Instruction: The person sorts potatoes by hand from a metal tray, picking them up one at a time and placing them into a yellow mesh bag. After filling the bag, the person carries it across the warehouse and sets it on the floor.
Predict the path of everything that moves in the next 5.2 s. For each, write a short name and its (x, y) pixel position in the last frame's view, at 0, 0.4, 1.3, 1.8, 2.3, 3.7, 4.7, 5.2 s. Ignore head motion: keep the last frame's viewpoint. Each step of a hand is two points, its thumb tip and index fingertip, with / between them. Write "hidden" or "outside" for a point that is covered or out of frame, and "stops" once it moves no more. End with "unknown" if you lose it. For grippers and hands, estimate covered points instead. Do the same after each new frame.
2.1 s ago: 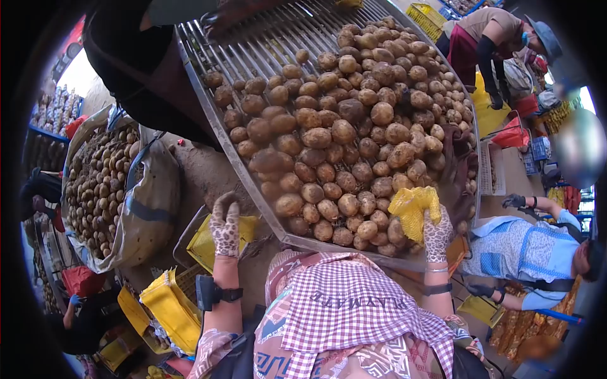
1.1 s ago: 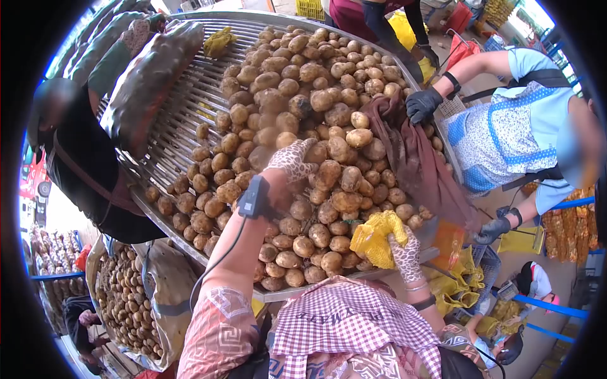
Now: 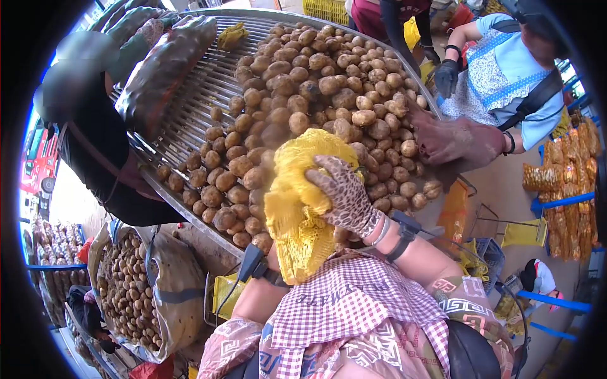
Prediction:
crumpled yellow mesh bag: (303, 197) (300, 186) (365, 199) (355, 198) (401, 187) (252, 234) (231, 256) (347, 187)
oval tan potato: hidden hidden hidden hidden hidden hidden (234, 274) (224, 301)
left hand: (289, 178)/(320, 174) (285, 182)/(300, 173) (212, 296)/(217, 290) (222, 209)/(229, 193) (308, 130)/(295, 110) (261, 274)/(270, 250) (219, 269)/(238, 256) (209, 299)/(221, 290)
right hand: (312, 193)/(316, 163) (331, 169)/(338, 149) (384, 199)/(382, 178) (351, 209)/(361, 178) (402, 189)/(408, 178) (251, 255)/(242, 230) (236, 262)/(229, 240) (354, 180)/(358, 166)

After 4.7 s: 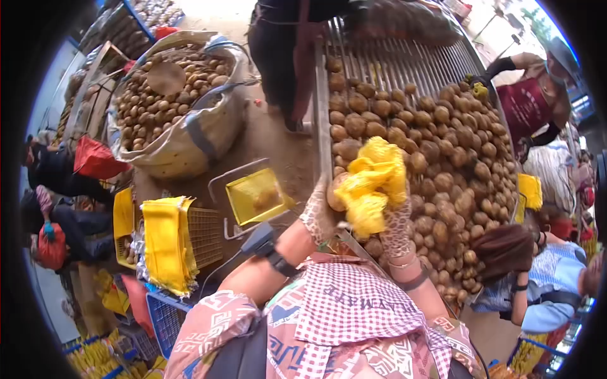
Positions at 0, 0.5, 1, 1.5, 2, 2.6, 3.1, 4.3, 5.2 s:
crumpled yellow mesh bag: (372, 184) (447, 234) (465, 282) (467, 289) (446, 205) (455, 202) (439, 194) (446, 259) (461, 234)
oval tan potato: (338, 192) (275, 193) hidden hidden hidden hidden hidden hidden hidden
long tan potato: hidden hidden hidden (449, 203) (435, 205) (412, 207) (402, 213) (268, 189) hidden
left hand: (332, 175)/(358, 187) (266, 178)/(283, 183) (387, 196)/(392, 182) (454, 203)/(454, 200) (436, 192)/(445, 210) (419, 186)/(430, 203) (402, 207)/(408, 204) (260, 161)/(259, 158) (440, 197)/(437, 165)
right hand: (373, 192)/(385, 174) (459, 236)/(463, 232) (476, 287)/(476, 286) (476, 292)/(475, 290) (458, 211)/(459, 202) (455, 208)/(453, 201) (450, 206)/(449, 201) (432, 264)/(451, 258) (459, 246)/(483, 239)

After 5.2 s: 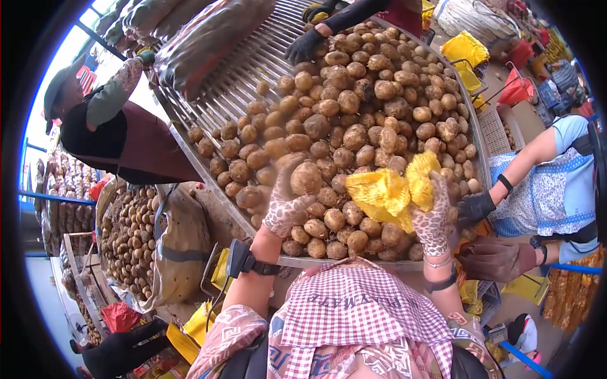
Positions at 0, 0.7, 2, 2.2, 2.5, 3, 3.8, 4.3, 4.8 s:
crumpled yellow mesh bag: (395, 191) (276, 229) (370, 194) (418, 214) (426, 245) (423, 236) (429, 186) (366, 182) (316, 202)
round brown potato: (306, 179) hidden (227, 282) hidden hidden hidden hidden hidden hidden
large muddy potato: hidden hidden hidden hidden hidden hidden (353, 158) (330, 204) (316, 213)
left hand: (317, 197)/(303, 157) (269, 227)/(282, 209) (218, 278)/(219, 274) (212, 258)/(217, 249) (341, 160)/(341, 147) (364, 140)/(354, 125) (338, 144)/(356, 146) (337, 225)/(328, 186) (320, 236)/(310, 204)
right hand: (404, 203)/(426, 175) (286, 242)/(285, 214) (386, 187)/(378, 183) (436, 213)/(428, 203) (442, 247)/(442, 237) (434, 237)/(436, 231) (425, 193)/(441, 180) (369, 185)/(376, 164) (330, 199)/(332, 176)

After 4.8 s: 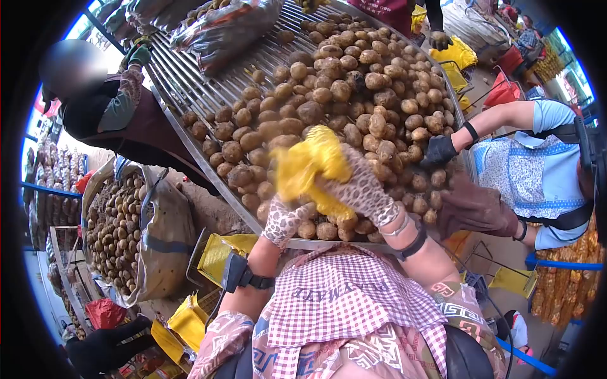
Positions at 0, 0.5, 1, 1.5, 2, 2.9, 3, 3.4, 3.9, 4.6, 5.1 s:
crumpled yellow mesh bag: (311, 169) (335, 156) (320, 166) (316, 167) (273, 187) (437, 212) (431, 220) (427, 244) (428, 221) (439, 218) (423, 174)
large muddy potato: (310, 183) (297, 191) (288, 191) (282, 197) hidden hidden hidden hidden hidden hidden hidden
round tan potato: hidden hidden hidden hidden hidden hidden hidden hidden hidden (401, 142) (393, 180)
left hand: (314, 207)/(304, 177) (272, 189)/(296, 177) (267, 184)/(296, 177) (263, 190)/(289, 180) (258, 197)/(291, 190) (259, 200)/(263, 191) (321, 184)/(319, 169) (395, 133)/(381, 112) (411, 172)/(412, 164) (402, 137)/(397, 132) (394, 183)/(390, 161)
right hand: (326, 165)/(328, 144) (336, 156)/(337, 145) (319, 171)/(324, 152) (314, 170)/(321, 154) (292, 197)/(299, 170) (448, 213)/(455, 208) (439, 221)/(449, 216) (435, 245)/(444, 242) (432, 220)/(439, 218) (453, 217)/(448, 215) (423, 170)/(427, 163)

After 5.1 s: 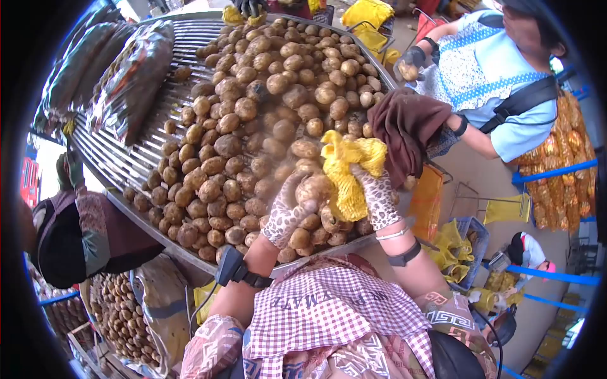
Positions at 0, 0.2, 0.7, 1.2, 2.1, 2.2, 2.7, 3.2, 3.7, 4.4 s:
crumpled yellow mesh bag: (351, 169) (285, 200) (260, 208) (217, 287) (404, 189) (407, 197) (400, 206) (278, 175) (277, 157) (235, 196)
round tan potato: (315, 192) (286, 217) (219, 277) hidden hidden hidden hidden hidden hidden hidden
oval brown potato: hidden hidden hidden hidden hidden hidden hidden (276, 207) (255, 206) hidden
left hand: (314, 198)/(308, 171) (299, 236)/(274, 191) (228, 299)/(218, 256) (223, 303)/(216, 271) (261, 227)/(252, 204) (283, 209)/(276, 185) (302, 198)/(301, 177) (271, 213)/(270, 183) (230, 193)/(265, 185) (232, 202)/(251, 189)
right hand: (346, 166)/(352, 153) (292, 211)/(300, 174) (250, 224)/(255, 197) (223, 281)/(211, 260) (424, 184)/(411, 171) (428, 191)/(415, 178) (420, 207)/(409, 196) (286, 177)/(288, 160) (275, 158)/(279, 144) (250, 209)/(246, 174)

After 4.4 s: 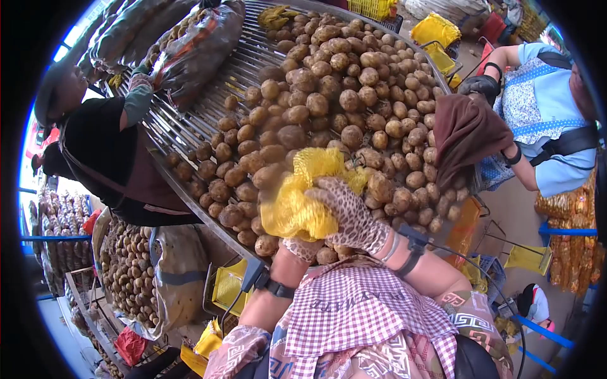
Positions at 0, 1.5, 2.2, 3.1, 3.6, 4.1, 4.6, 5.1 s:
crumpled yellow mesh bag: (305, 193) (396, 221) (385, 162) (345, 168) (354, 163) (331, 164) (312, 186) (320, 182)
large oblong potato: hidden hidden (306, 150) (307, 182) (310, 201) (316, 213) hidden hidden
left hand: (294, 196)/(314, 188) (304, 156)/(293, 127) (280, 134)/(305, 134) (277, 167)/(296, 164) (275, 183)/(304, 176) (286, 186)/(318, 172) (288, 188)/(317, 180) (298, 185)/(322, 181)
right hand: (317, 210)/(322, 174) (409, 218)/(409, 211) (394, 159)/(393, 154) (342, 170)/(341, 168) (353, 160)/(360, 150) (330, 163)/(335, 152) (311, 214)/(313, 182) (325, 204)/(332, 173)

